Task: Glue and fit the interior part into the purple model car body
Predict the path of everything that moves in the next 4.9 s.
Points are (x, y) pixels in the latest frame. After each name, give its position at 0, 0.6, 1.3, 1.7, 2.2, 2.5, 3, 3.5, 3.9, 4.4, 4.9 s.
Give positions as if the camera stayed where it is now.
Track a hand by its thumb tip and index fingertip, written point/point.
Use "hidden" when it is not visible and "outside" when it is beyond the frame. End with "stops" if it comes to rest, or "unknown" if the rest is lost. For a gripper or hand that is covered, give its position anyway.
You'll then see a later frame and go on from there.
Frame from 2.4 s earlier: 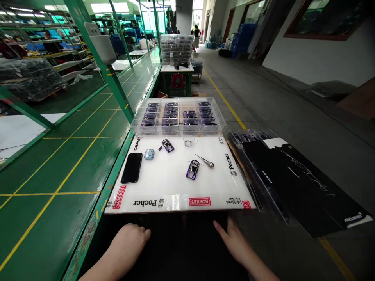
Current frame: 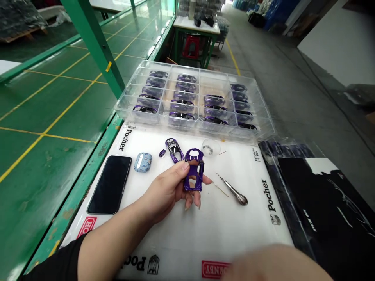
purple model car body: (194, 170) (193, 169) (199, 177) (195, 172) (191, 172) (193, 177) (196, 191) (208, 177) (208, 176) (208, 178) (200, 172)
left hand: (191, 162)/(202, 165) (190, 166)/(199, 167) (203, 179)/(206, 180) (193, 171)/(203, 169) (189, 167)/(205, 168) (198, 177)/(209, 174) (207, 209)/(211, 211) (211, 200)/(207, 169) (206, 197)/(202, 166) (199, 172)/(205, 177) (202, 177)/(201, 170)

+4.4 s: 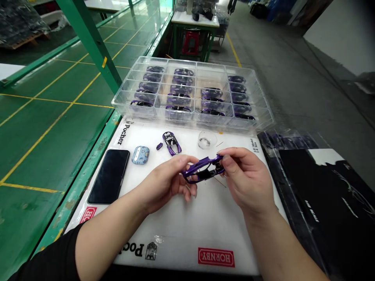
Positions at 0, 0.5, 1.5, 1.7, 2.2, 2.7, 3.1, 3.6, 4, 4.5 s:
purple model car body: (203, 169) (197, 163) (199, 165) (198, 168) (198, 168) (197, 169) (197, 170) (200, 172) (200, 171) (197, 170)
left hand: (192, 160)/(200, 166) (196, 165)/(196, 160) (199, 168)/(197, 160) (199, 167)/(199, 160) (198, 167)/(198, 160) (195, 165)/(198, 158) (195, 165)/(199, 158) (195, 165)/(201, 159) (193, 164)/(200, 160) (197, 166)/(196, 162)
right hand: (221, 158)/(219, 153) (215, 155)/(213, 144) (203, 167)/(201, 153) (203, 167)/(200, 153) (205, 167)/(201, 158) (207, 167)/(201, 155) (209, 167)/(202, 156) (210, 165)/(203, 155) (211, 165)/(204, 155) (232, 148)/(228, 145)

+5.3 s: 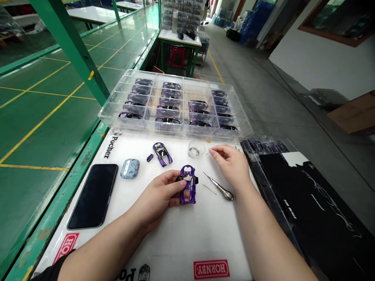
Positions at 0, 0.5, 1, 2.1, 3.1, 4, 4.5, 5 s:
wooden toothpick: (209, 152) (200, 149) (199, 151) (202, 149) (201, 162) (198, 165) (198, 164) (203, 158)
right hand: (212, 150)/(211, 150) (204, 149)/(201, 150) (203, 149)/(201, 149) (207, 147)/(207, 148) (212, 155)/(214, 155) (207, 160)/(208, 160) (206, 160)/(207, 160) (213, 154)/(214, 154)

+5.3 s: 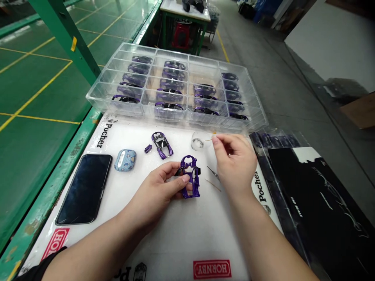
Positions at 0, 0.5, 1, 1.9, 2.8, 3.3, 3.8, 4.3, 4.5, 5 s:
wooden toothpick: (207, 140) (204, 142) (209, 141) (216, 138) (212, 150) (214, 140) (211, 140) (207, 143) stops
right hand: (216, 137)/(214, 138) (208, 141)/(206, 141) (216, 137)/(214, 138) (224, 133)/(227, 136) (221, 143)/(224, 144) (224, 135)/(225, 136) (219, 135)/(221, 136) (213, 138)/(215, 138) (211, 139)/(212, 139) (211, 139)/(211, 139)

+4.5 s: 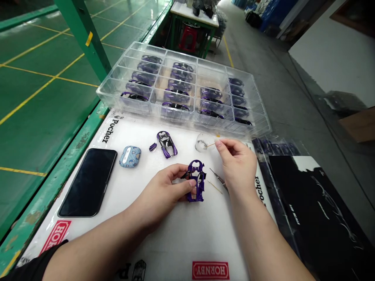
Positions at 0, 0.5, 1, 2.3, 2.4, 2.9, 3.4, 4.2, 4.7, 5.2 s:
wooden toothpick: (210, 145) (210, 145) (210, 145) (209, 145) (212, 144) (224, 144) (212, 160) (195, 168) (195, 169) (227, 146)
right hand: (216, 141)/(216, 141) (215, 141)/(216, 142) (215, 142)/(215, 142) (215, 142)/(214, 143) (218, 141)/(217, 142) (234, 137)/(234, 145) (221, 154)/(222, 156) (205, 162)/(205, 164) (204, 162)/(204, 164) (238, 144)/(238, 144)

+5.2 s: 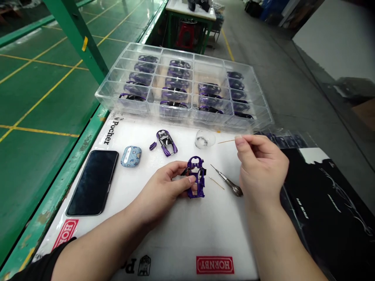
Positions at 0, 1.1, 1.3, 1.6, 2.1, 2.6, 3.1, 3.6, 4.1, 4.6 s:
purple model car body: (196, 177) (199, 170) (202, 176) (204, 178) (207, 175) (198, 168) (203, 168) (210, 162) (207, 162) (207, 163)
wooden toothpick: (227, 141) (219, 142) (219, 142) (219, 142) (219, 142) (219, 142) (219, 142) hidden hidden hidden
left hand: (202, 177)/(199, 172) (199, 175)/(195, 158) (198, 181)/(200, 159) (201, 187)/(203, 164) (210, 206)/(205, 162) (196, 180)/(199, 156) (198, 183)/(201, 158) (209, 182)/(204, 170) (210, 187)/(200, 167) (208, 185)/(200, 168)
right hand: (238, 139)/(238, 138) (224, 166)/(217, 152) (211, 183)/(212, 157) (207, 190)/(210, 169) (211, 184)/(213, 161) (201, 180)/(198, 178) (200, 176)/(201, 174) (216, 169)/(213, 168) (209, 173)/(208, 178) (211, 173)/(210, 180)

